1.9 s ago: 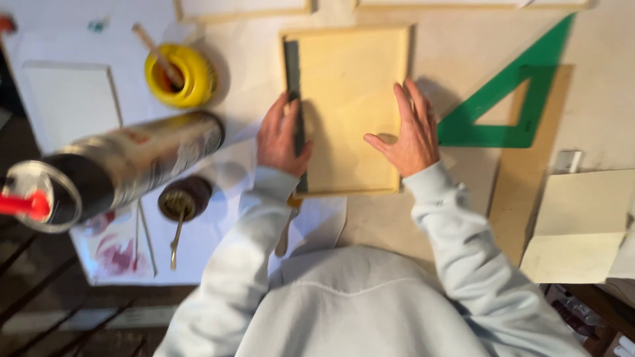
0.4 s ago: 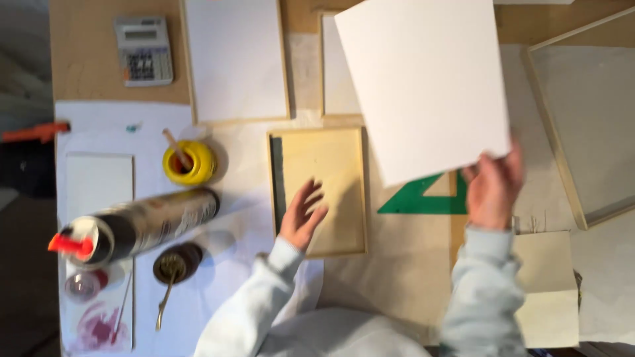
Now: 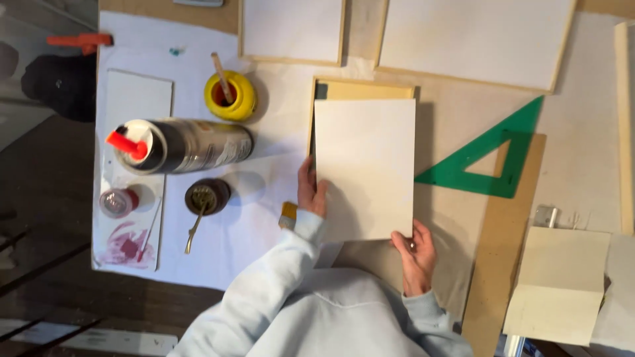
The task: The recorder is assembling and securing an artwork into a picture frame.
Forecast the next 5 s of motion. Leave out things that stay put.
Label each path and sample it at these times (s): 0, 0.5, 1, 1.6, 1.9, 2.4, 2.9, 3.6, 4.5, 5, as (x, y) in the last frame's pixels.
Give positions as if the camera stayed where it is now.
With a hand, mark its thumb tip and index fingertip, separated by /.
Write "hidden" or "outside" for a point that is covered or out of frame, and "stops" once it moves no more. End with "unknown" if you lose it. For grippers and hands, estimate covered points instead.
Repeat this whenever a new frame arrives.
white backing board: (364, 169) (353, 159) (354, 151) (356, 149) (356, 144) (356, 144) (356, 144) (356, 144) (389, 155) (432, 190)
left hand: (328, 182)/(311, 159) (321, 168)/(308, 146) (326, 166)/(307, 141) (315, 186)/(301, 159) (315, 186)/(304, 158) (311, 215)/(308, 171) (312, 215)/(307, 172) (309, 211)/(307, 185) (328, 228)/(326, 206) (360, 207)/(364, 179)
right hand: (393, 234)/(411, 221) (384, 225)/(399, 215) (385, 220)/(397, 208) (384, 209)/(406, 191) (377, 204)/(402, 179) (373, 218)/(399, 176) (377, 217)/(399, 178) (378, 218)/(401, 180) (467, 229)/(477, 204) (482, 140)/(509, 102)

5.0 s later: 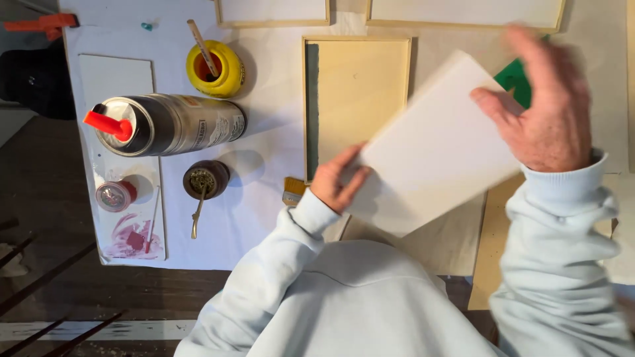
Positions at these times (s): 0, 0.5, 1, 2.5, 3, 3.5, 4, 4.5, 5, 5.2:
wooden picture frame with painting: (355, 111) (355, 111) (355, 111) (355, 111) (355, 111) (355, 111) (357, 122) (356, 122) (319, 101) (311, 82)
white backing board: (437, 147) (350, 116) (352, 114) (354, 108) (554, 13) outside stops
left hand: (362, 173)/(363, 143) (314, 144)/(296, 118) (326, 144)/(300, 116) (309, 151)/(297, 132) (346, 146)/(330, 119) (336, 147)/(315, 122) (345, 150)/(324, 116) (425, 162)/(393, 120) (363, 151)/(342, 117) (355, 152)/(333, 132)
right hand: (488, 87)/(518, 42) (392, 155)/(406, 132) (390, 153)/(403, 132) (405, 155)/(416, 135) (570, 77)/(578, 62) (560, 12)/outside (403, 153)/(418, 131) (437, 161)/(443, 135) (383, 121)/(359, 115) (359, 119)/(335, 120)

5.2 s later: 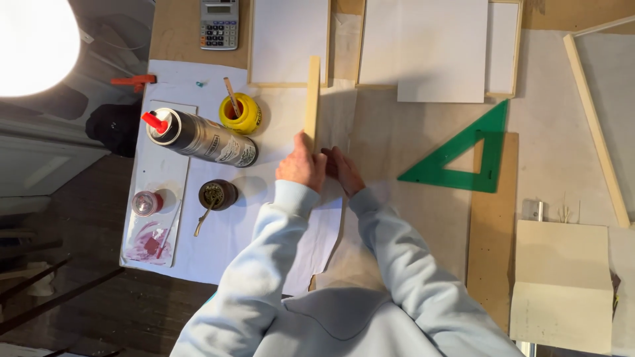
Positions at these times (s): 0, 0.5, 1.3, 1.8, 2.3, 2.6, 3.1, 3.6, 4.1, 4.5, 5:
wooden picture frame with painting: (312, 124) (349, 154) (419, 177) (431, 188) (436, 182) (443, 170) (448, 180) (383, 272) (379, 285) (380, 282) (384, 283)
left hand: (319, 156)/(305, 141) (290, 185)/(299, 155) (337, 184)/(359, 155) (341, 180)/(363, 159) (340, 178)/(363, 155) (341, 176)/(360, 154) (338, 186)/(352, 166) (315, 261)/(331, 245) (311, 270)/(331, 256) (312, 271)/(333, 258) (290, 276)/(310, 264)
right hand: (337, 145)/(323, 149) (426, 149)/(414, 139) (515, 195)/(495, 172) (533, 205)/(520, 174) (551, 215)/(530, 185) (555, 209)/(535, 181) (554, 218)/(534, 195) (467, 283)/(448, 281) (475, 257)/(485, 223) (480, 256)/(486, 229) (474, 251)/(483, 219)

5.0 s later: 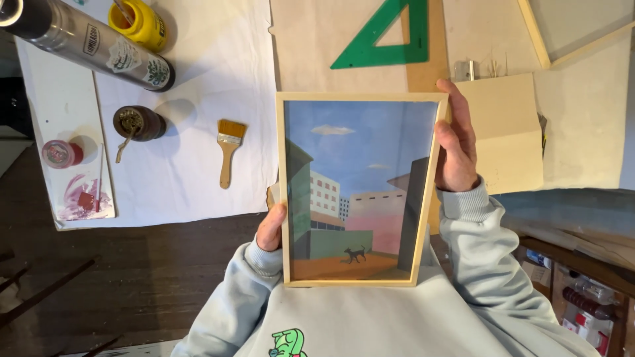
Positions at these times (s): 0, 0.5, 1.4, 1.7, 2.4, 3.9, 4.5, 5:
wooden picture frame with painting: (357, 191) (357, 186) (351, 183) (352, 186) (353, 191) (358, 141) (363, 106) (361, 117)
left hand: (262, 221)/(277, 202) (241, 243)/(257, 223) (261, 234)/(279, 217) (263, 230)/(282, 214) (266, 232)/(287, 216) (293, 191)/(314, 180) (287, 154)/(320, 150) (298, 150)/(330, 156)
right hand: (442, 123)/(443, 85) (431, 123)/(431, 84) (439, 103)/(427, 81) (441, 108)/(431, 86) (442, 112)/(432, 90) (447, 62)/(443, 31) (461, 33)/(449, 28) unknown

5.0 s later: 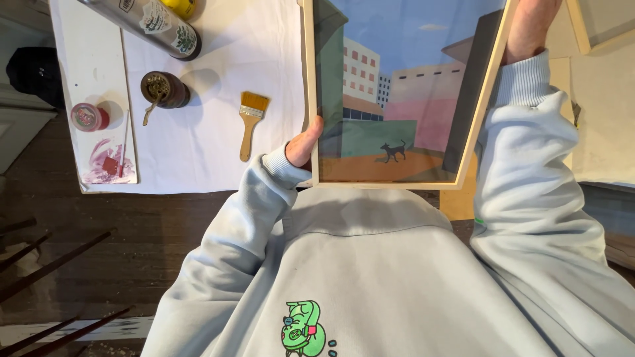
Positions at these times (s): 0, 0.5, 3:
left hand: (332, 107)/(364, 120) (318, 133)/(346, 111) (321, 132)/(339, 124)

